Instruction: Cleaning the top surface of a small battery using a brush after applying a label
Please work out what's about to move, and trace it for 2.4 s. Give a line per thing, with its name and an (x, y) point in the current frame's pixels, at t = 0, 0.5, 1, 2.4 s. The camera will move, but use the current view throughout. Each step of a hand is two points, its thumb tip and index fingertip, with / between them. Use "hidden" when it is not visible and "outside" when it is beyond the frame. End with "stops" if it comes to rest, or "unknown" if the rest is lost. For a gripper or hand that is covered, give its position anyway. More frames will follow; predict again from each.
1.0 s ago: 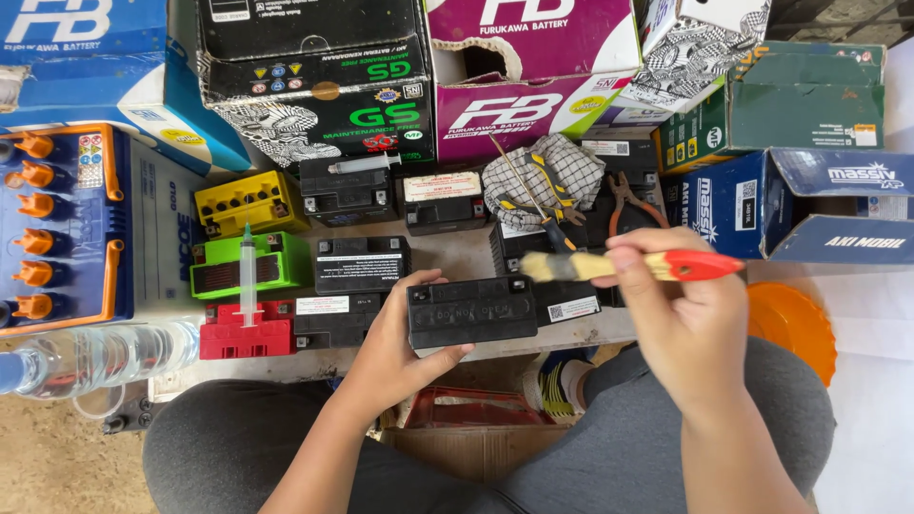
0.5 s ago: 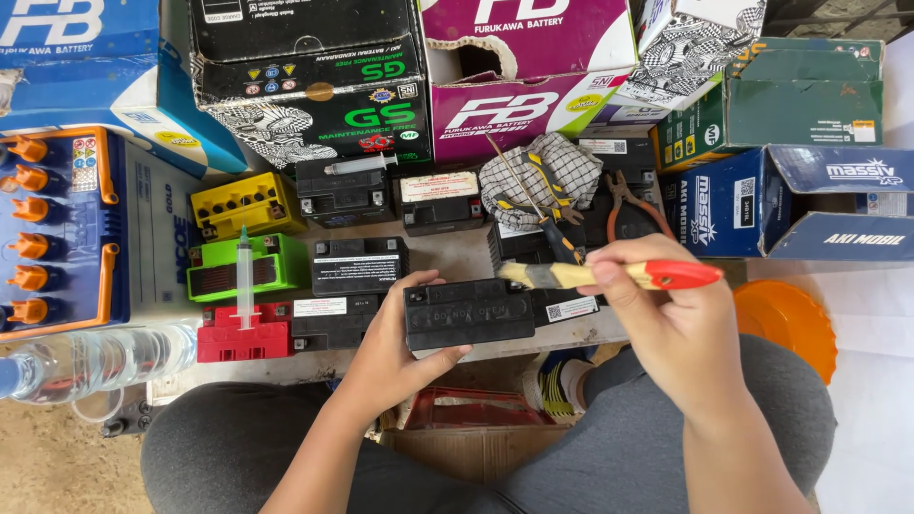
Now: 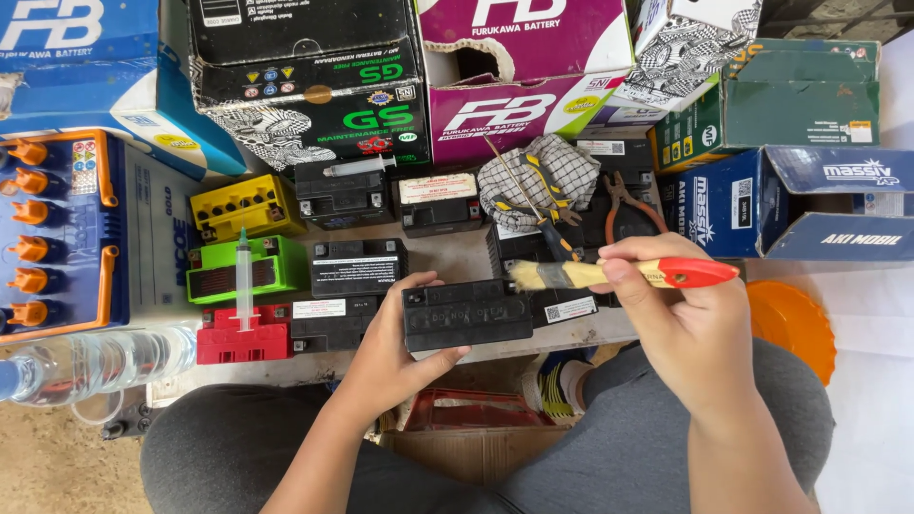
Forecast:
right hand: (615, 266)/(608, 258) (596, 263)/(594, 256) (598, 267)/(590, 258) (608, 265)/(599, 257)

